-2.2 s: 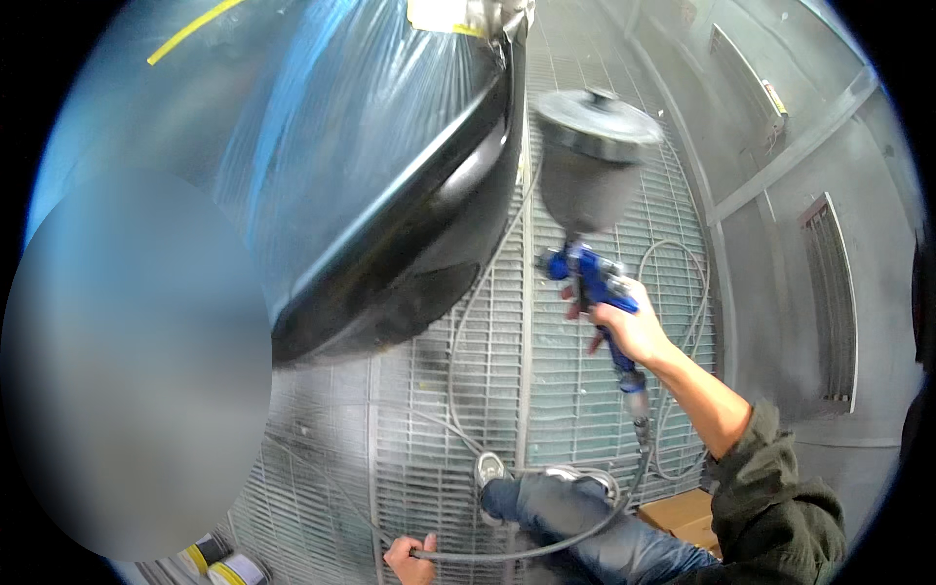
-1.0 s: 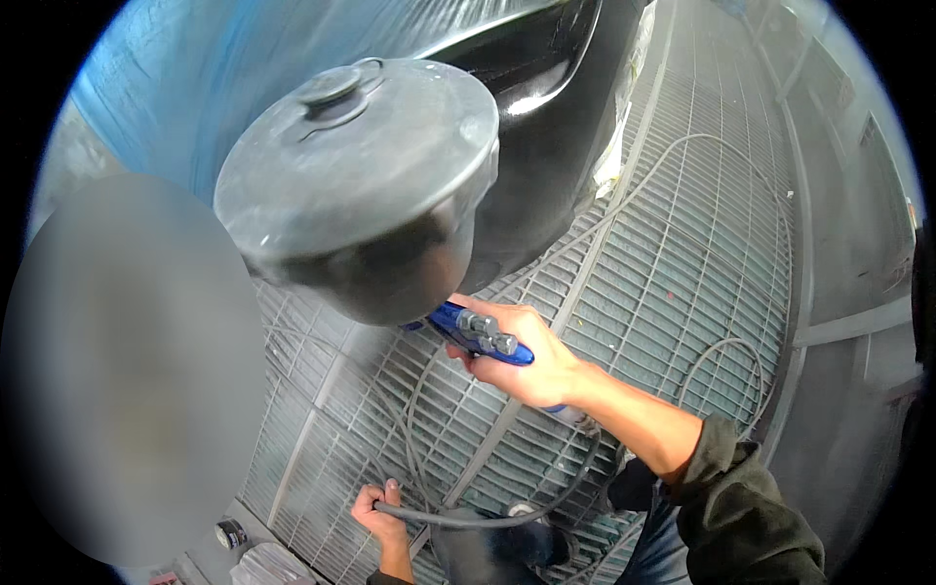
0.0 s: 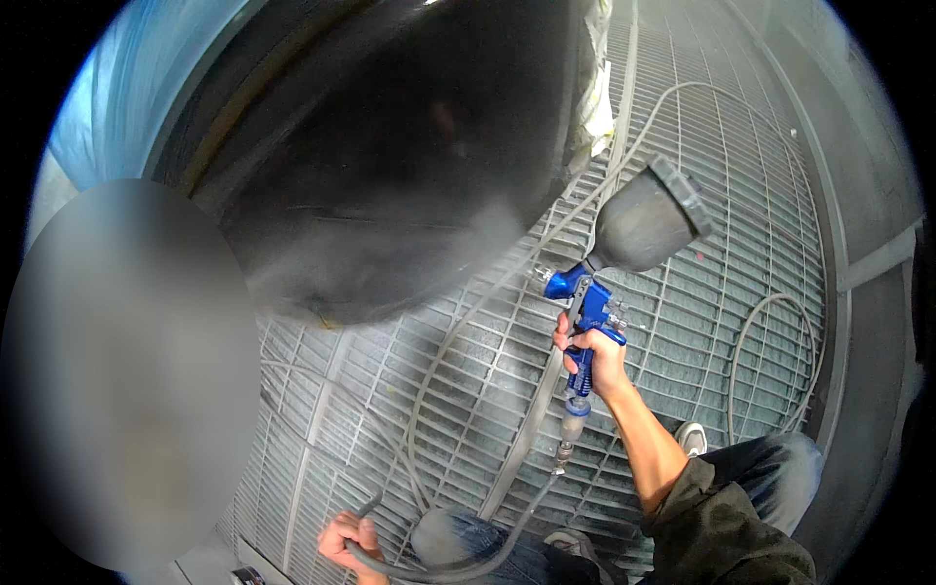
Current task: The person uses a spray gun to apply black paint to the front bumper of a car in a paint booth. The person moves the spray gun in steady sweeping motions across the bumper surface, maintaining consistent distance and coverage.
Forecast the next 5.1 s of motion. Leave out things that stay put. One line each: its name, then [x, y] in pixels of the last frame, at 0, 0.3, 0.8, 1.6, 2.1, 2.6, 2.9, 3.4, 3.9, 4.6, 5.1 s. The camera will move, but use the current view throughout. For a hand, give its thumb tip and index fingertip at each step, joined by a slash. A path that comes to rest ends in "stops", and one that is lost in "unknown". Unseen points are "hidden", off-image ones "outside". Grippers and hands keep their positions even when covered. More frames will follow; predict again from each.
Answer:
blue spray gun with gray paint cup: [588, 290] [600, 318] [636, 228] [667, 183] [674, 149] [684, 85] [708, 42] outside outside hidden outside
long gray air hose: [424, 575] [457, 541] [503, 523] [498, 532] [544, 565] outside [632, 531] [673, 535] [672, 525] [817, 382] [780, 413]
left hand: [362, 517]/[356, 540] [429, 506]/[409, 526] [475, 495]/[452, 518] [424, 496]/[412, 523] [429, 526]/[423, 559] [416, 537]/[423, 578] [477, 506]/[481, 554] [525, 493]/[526, 539] [587, 466]/[584, 513] [639, 434]/[646, 451] [671, 411]/[670, 440]
right hand: [579, 341]/[564, 326] [591, 349]/[582, 321] [626, 259]/[620, 254] [665, 228]/[657, 219] [676, 182]/[673, 201] [713, 133]/[700, 145] [723, 72]/[719, 86] outside outside unknown

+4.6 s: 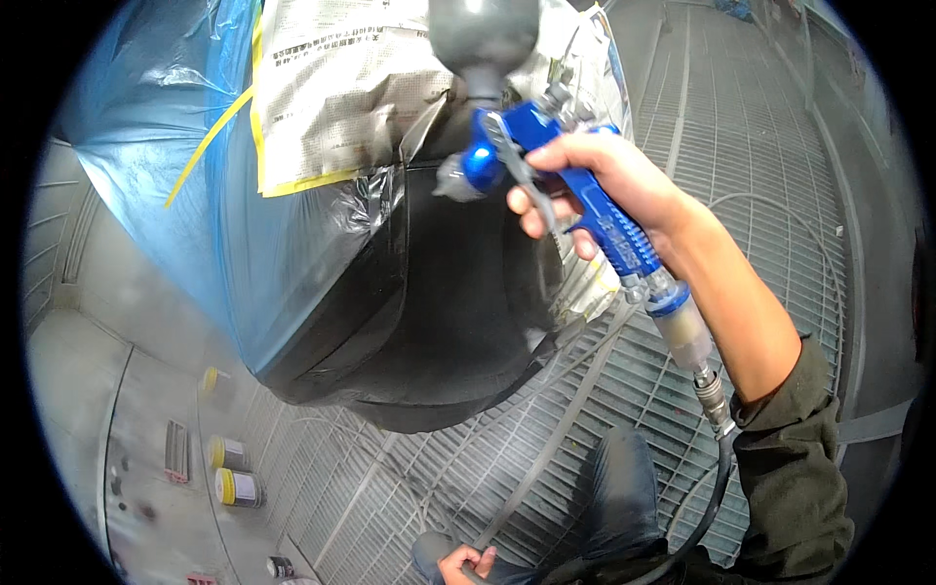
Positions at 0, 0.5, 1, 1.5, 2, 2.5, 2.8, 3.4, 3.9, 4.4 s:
blue spray gun with gray paint cup: [519, 135] [608, 114] [636, 162] [589, 345] [602, 348] [346, 155] [391, 133] [284, 389] [550, 516] [496, 584]
long gray air hose: [658, 570] [588, 579] outside outside outside [547, 580] [521, 554] outside outside outside
left hand: [484, 549]/[480, 557] [496, 546]/[488, 558] [455, 554]/[447, 571] [425, 565]/[421, 581] [438, 571]/outside [475, 578]/outside [462, 580]/outside outside [406, 573]/outside outside
right hand: [536, 158]/[520, 188] [610, 128]/[610, 151] [640, 173]/[614, 178] [591, 359]/[583, 368] [612, 375]/[587, 364] [366, 173]/[387, 163] [341, 170]/[358, 174] [317, 429]/[321, 396] [534, 548]/[539, 507] outside/[488, 584]

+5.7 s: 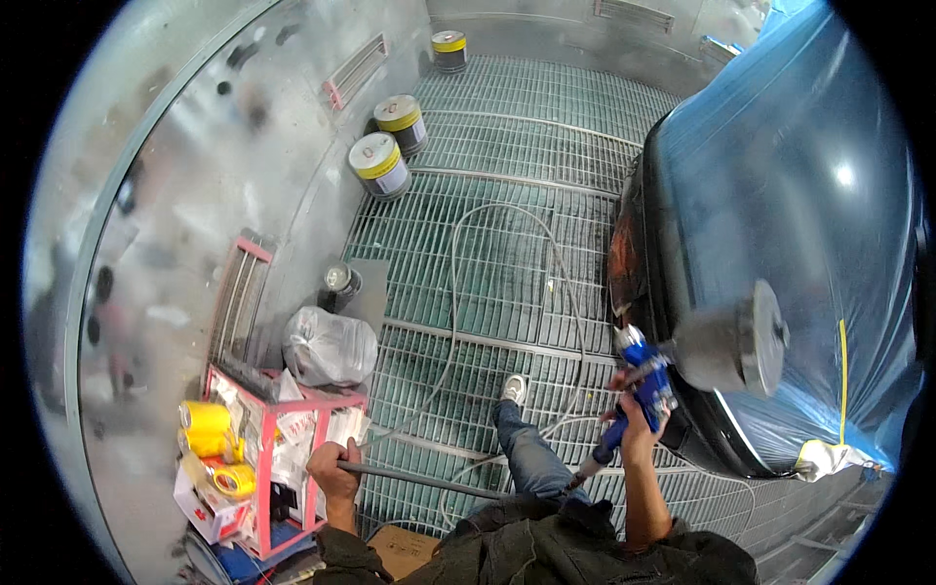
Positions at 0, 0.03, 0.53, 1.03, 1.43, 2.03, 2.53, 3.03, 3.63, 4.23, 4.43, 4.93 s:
blue spray gun with gray paint cup: [651, 366] [644, 345] [560, 51] [578, 39] [610, 26] [607, 5] outside outside outside outside outside outside
long gray air hose: [424, 480] [414, 470] [400, 288] [398, 202] [429, 217] [461, 15] outside outside outside [543, 16] [547, 19] [544, 26]
left hand: [349, 444]/[341, 462] [342, 433]/[335, 452] [331, 251]/[319, 268] [344, 184]/[335, 188] [344, 195]/[342, 209] outside outside outside outside [549, 13]/[550, 14] [553, 15]/[557, 17] [551, 24]/[553, 26]
right hand: [625, 396]/[627, 375] [619, 374]/[618, 354] [557, 80]/[548, 68] [563, 53]/[570, 51] [591, 32]/[607, 36] [588, 7]/[602, 15] outside outside outside outside outside outside

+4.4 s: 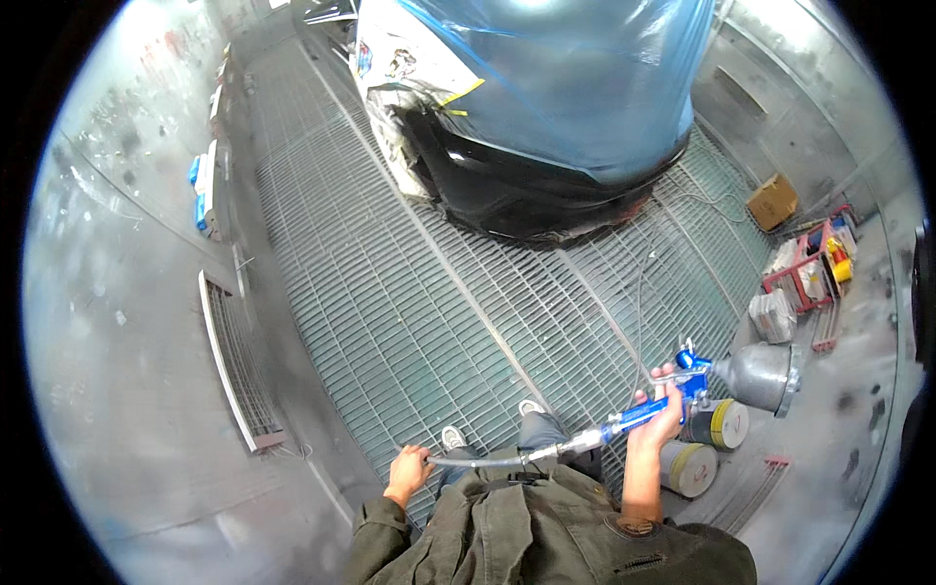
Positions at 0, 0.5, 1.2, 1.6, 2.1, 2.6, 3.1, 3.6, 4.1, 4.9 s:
blue spray gun with gray paint cup: [693, 376] [652, 413] [652, 405] [650, 406] [648, 414] [609, 415] [563, 349] [564, 260] [556, 265] [478, 168]
long gray air hose: [468, 462] [446, 471] [438, 462] [447, 463] [445, 465] [429, 474] [401, 450] [419, 370] [424, 363] [396, 323]
left hand: [434, 466]/[429, 458] [423, 469]/[420, 463] [423, 466]/[420, 455] [452, 468]/[434, 459] [445, 472]/[443, 473] [422, 471]/[409, 471] [396, 418]/[384, 416] [408, 345]/[399, 349] [414, 346]/[405, 344] [395, 322]/[393, 318]
right hand: [672, 384]/[678, 368] [621, 421]/[640, 406] [622, 413]/[641, 396] [621, 416]/[642, 397] [621, 422]/[637, 407] [579, 421]/[597, 408] [543, 356]/[553, 348] [546, 266]/[553, 266] [533, 271]/[541, 270] [464, 172]/[465, 171]

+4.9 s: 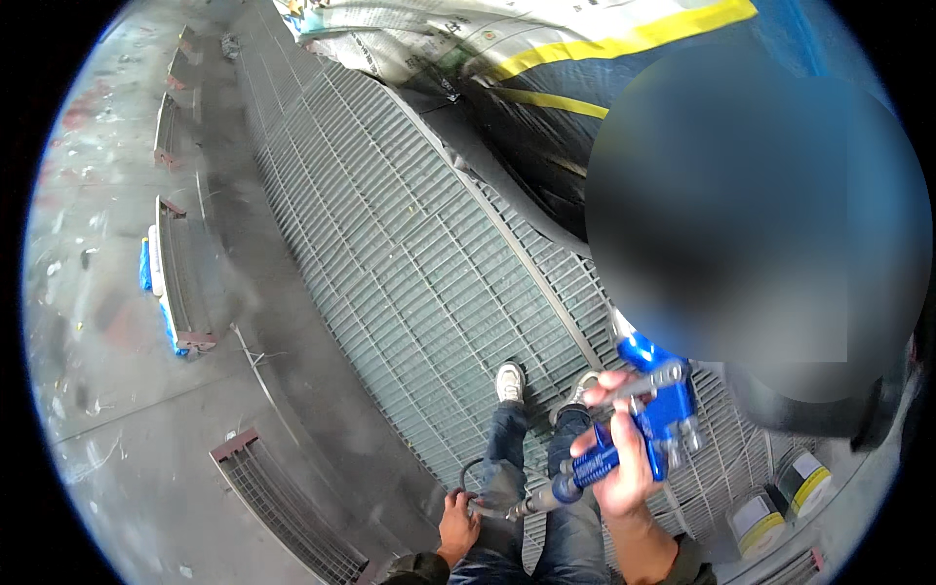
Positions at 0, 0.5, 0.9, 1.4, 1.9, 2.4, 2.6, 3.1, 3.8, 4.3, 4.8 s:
blue spray gun with gray paint cup: [665, 388] [585, 252] [662, 433] [707, 496] [722, 499] [693, 545] outside outside hidden hidden outside
long gray air hose: [480, 509] [445, 470] [445, 518] [494, 539] [510, 532] [500, 474] [480, 504] outside outside outside outside
left hand: [478, 509]/[474, 497] [445, 477]/[444, 468] [450, 492]/[446, 483] [487, 515]/[486, 497] [507, 514]/[506, 498] [518, 540]/[517, 524] [496, 550]/[491, 543] outside unknown
right hand: [623, 411]/[622, 374] [535, 313]/[522, 299] [616, 452]/[633, 422] [675, 506]/[693, 486] [695, 504]/[711, 489] [664, 550]/[686, 534] outside/[661, 577] outside outside outside outside

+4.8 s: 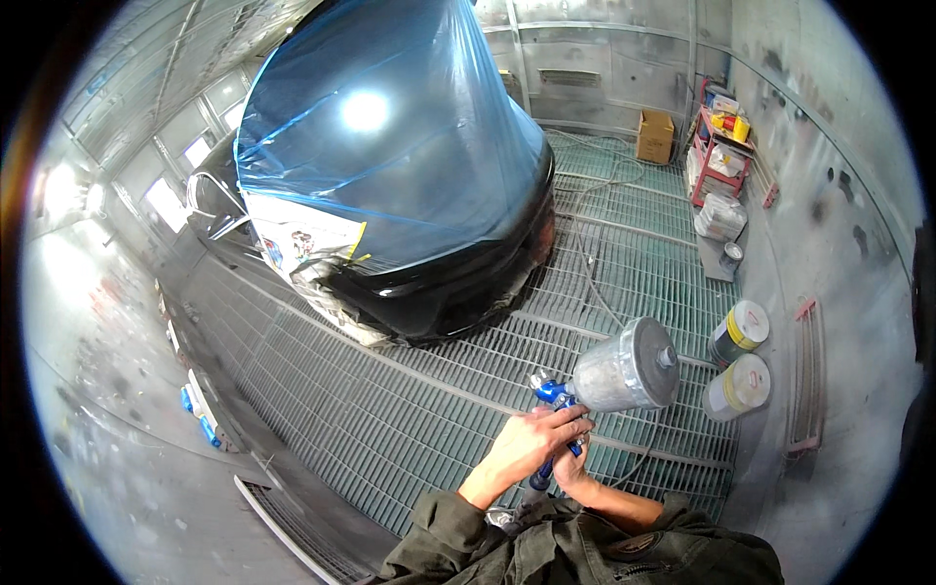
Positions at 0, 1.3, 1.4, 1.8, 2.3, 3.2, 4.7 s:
blue spray gun with gray paint cup: [565, 398] [530, 392] [521, 392] [532, 388] [539, 381] [526, 389] [513, 397]
long gray air hose: [636, 465] [483, 472] [479, 472] [481, 464] [489, 461] [630, 367] [646, 382]
left hand: [568, 443]/[587, 421] [528, 479]/[519, 477] [532, 478]/[526, 472] [544, 467]/[537, 464] [548, 458]/[539, 456] [541, 457]/[536, 456] [532, 459]/[525, 462]
right hand: [552, 435]/[549, 419] [522, 402]/[530, 389] [515, 404]/[519, 393] [529, 404]/[527, 394] [538, 393]/[536, 385] [521, 401]/[522, 394] [511, 411]/[511, 403]

